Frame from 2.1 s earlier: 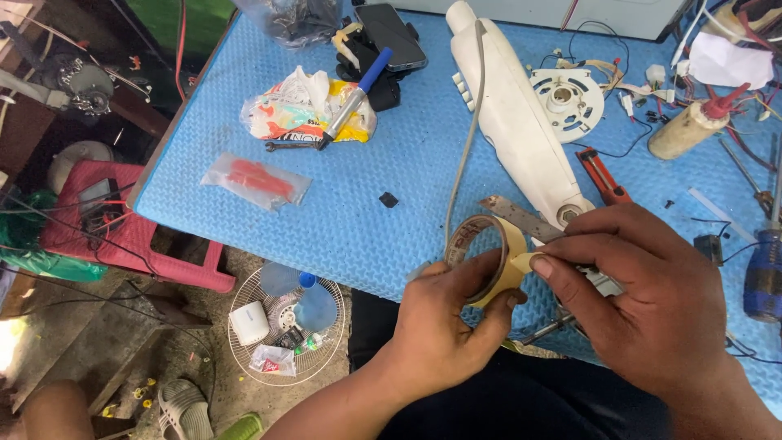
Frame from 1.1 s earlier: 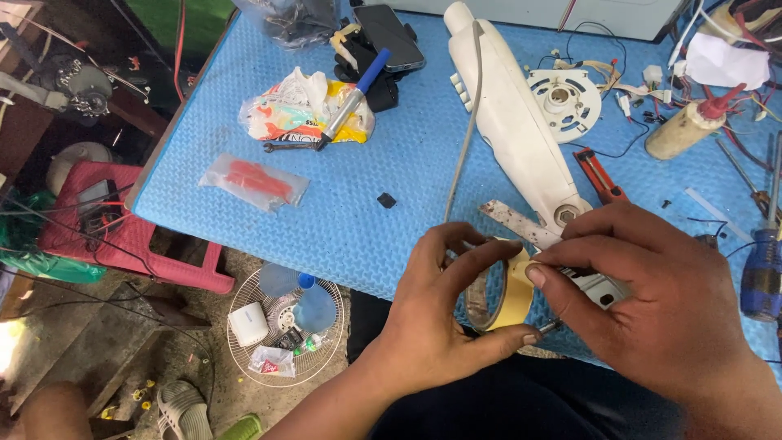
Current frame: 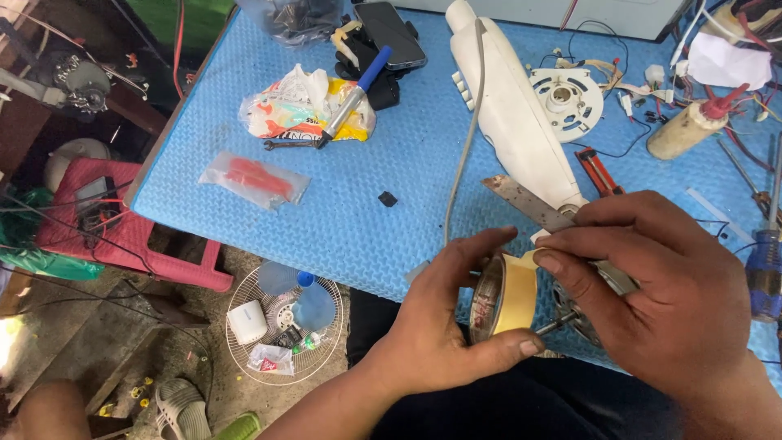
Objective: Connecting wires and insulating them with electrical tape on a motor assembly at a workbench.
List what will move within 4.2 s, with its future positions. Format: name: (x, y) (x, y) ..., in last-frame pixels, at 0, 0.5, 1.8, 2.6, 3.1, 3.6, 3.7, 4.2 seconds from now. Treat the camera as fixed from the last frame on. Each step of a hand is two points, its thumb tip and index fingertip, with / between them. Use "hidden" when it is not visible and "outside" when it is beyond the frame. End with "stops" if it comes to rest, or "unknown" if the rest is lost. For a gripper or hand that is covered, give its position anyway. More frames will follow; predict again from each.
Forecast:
roll of yellowish masking tape: (502, 298) (508, 311) (488, 310) (466, 321) (363, 220) (361, 226) stops
rusty cutter blade: (528, 203) (526, 204) (494, 275) (457, 228) (438, 204) (425, 203) stops
small piece of masking tape: hidden hidden (500, 246) (466, 220) (336, 155) (381, 171) (390, 175) (687, 290)
left hand: (529, 340)/(513, 237) (538, 356)/(533, 284) (519, 344)/(516, 250) (489, 340)/(472, 219) (400, 229)/(349, 155) (406, 235)/(359, 148) (430, 237)/(364, 147) (657, 334)/(739, 236)
right hand: (555, 263)/(557, 234) (544, 255)/(544, 235) (547, 271)/(546, 253) (559, 260)/(552, 244) (466, 228)/(468, 217) (472, 253)/(476, 220) (523, 262)/(524, 226) (716, 309)/(704, 267)

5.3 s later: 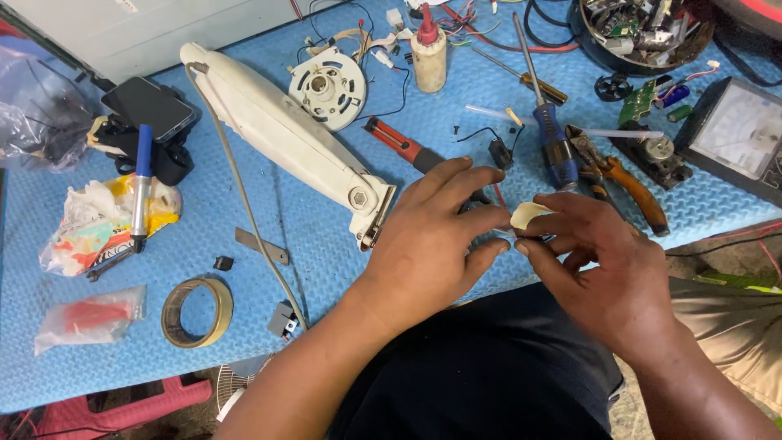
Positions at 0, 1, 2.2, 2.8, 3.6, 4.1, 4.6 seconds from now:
small piece of masking tape: (529, 215) (523, 227) (519, 226) (510, 209) (504, 221) (508, 220) (506, 230)
left hand: (504, 244)/(506, 219) (491, 231)/(495, 218) (496, 229)/(495, 221) (496, 231)/(496, 222) (499, 230)/(503, 212) (501, 228)/(498, 223) (497, 219)/(497, 223)
right hand: (527, 251)/(545, 197) (524, 241)/(529, 216) (532, 237)/(548, 234) (516, 233)/(514, 224) (511, 233)/(518, 217) (516, 225)/(521, 218) (530, 224)/(526, 218)

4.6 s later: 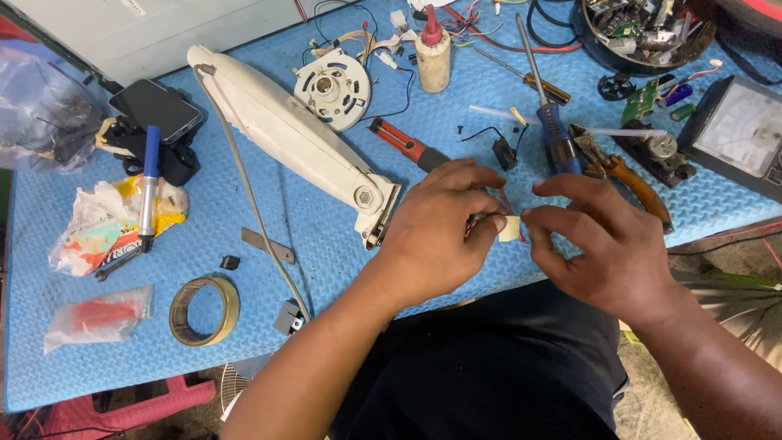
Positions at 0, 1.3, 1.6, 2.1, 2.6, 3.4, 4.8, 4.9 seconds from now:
small piece of masking tape: (510, 229) (515, 216) (513, 212) (512, 201) (511, 213) (515, 224) (514, 220) (514, 218)
right hand: (534, 223)/(530, 217) (524, 224)/(530, 211) (526, 227)/(541, 192) (520, 228)/(517, 217) (520, 228)/(520, 214) (523, 233)/(524, 212) (526, 223)/(529, 214) (528, 221)/(531, 210)

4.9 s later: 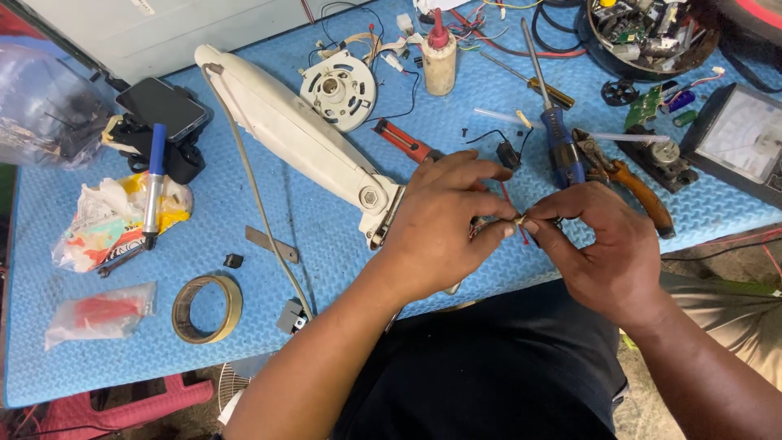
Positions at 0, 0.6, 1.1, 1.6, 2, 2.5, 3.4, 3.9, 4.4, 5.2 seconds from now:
small piece of masking tape: (519, 220) (519, 216) (516, 219) (521, 229) (524, 230) (514, 223) (520, 224) (520, 225) (516, 230) (502, 224)
left hand: (511, 228)/(513, 221) (514, 220)/(510, 218) (512, 227)/(508, 224) (512, 216)/(506, 221) (521, 226)/(507, 229) (505, 224)/(507, 228) (521, 224)/(505, 225) (513, 225)/(509, 228) (478, 233)/(487, 214) (475, 228)/(482, 218)
right hand: (533, 223)/(536, 213) (530, 230)/(530, 219) (533, 227)/(528, 218) (527, 228)/(530, 219) (530, 233)/(531, 219) (528, 222)/(524, 225) (535, 228)/(531, 218) (534, 229)/(533, 218) (530, 235)/(529, 219) (508, 233)/(503, 201)

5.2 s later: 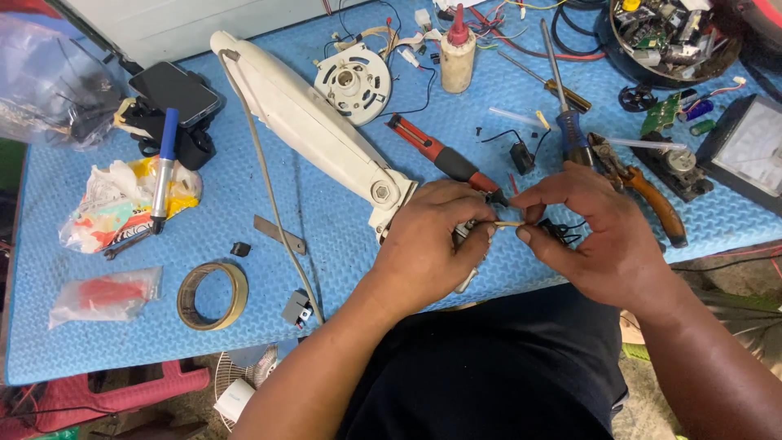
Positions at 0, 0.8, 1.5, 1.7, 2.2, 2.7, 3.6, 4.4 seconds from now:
small piece of masking tape: (518, 225) (512, 235) (508, 237) (508, 238) (528, 238) stops
black capacitor with wire leads: (549, 230) (548, 234) (542, 235) (543, 236) (542, 236) (542, 236) hidden (533, 268)
left hand: (490, 228)/(497, 218) (488, 231)/(496, 230) (490, 231)/(495, 232) (488, 232)/(492, 232) (485, 230)/(490, 230) (484, 231)/(490, 224) (574, 252)/(562, 259) (564, 272)/(553, 251)
right hand: (522, 234)/(519, 202) (527, 247)/(516, 202) (531, 251)/(511, 210) (533, 255)/(513, 214) (638, 172)/(616, 143) (601, 227)/(597, 184) (607, 257)/(599, 230) (618, 269)/(581, 234)

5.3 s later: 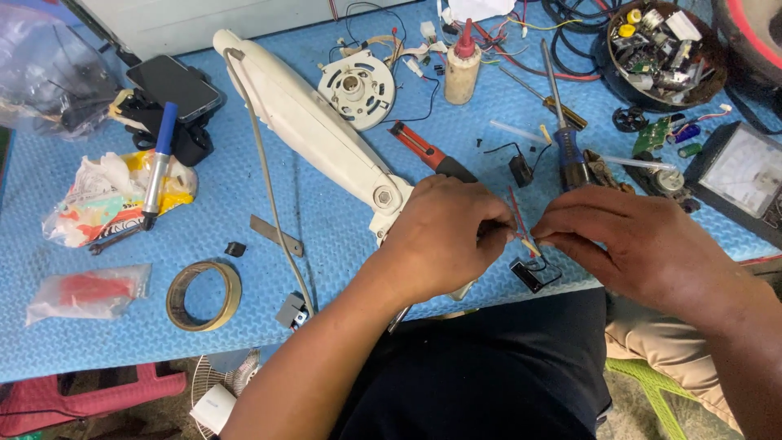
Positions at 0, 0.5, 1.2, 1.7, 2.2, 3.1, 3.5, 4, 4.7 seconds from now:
small piece of masking tape: (530, 247) (520, 265) stops
left hand: (509, 232)/(513, 231) (501, 220)/(509, 221) (506, 226)/(504, 234) (510, 228)/(506, 241) (527, 244)/(515, 248) (524, 241)/(519, 249) (516, 236)/(510, 246) (519, 235)/(517, 237) (521, 233)/(516, 239)
right hand: (565, 249)/(535, 227) (539, 263)/(526, 248) (547, 240)/(527, 218) (544, 246)/(524, 210) (536, 248)/(533, 230) (537, 233)/(540, 242) (533, 226)/(533, 240) (551, 235)/(549, 209) (553, 241)/(538, 224)

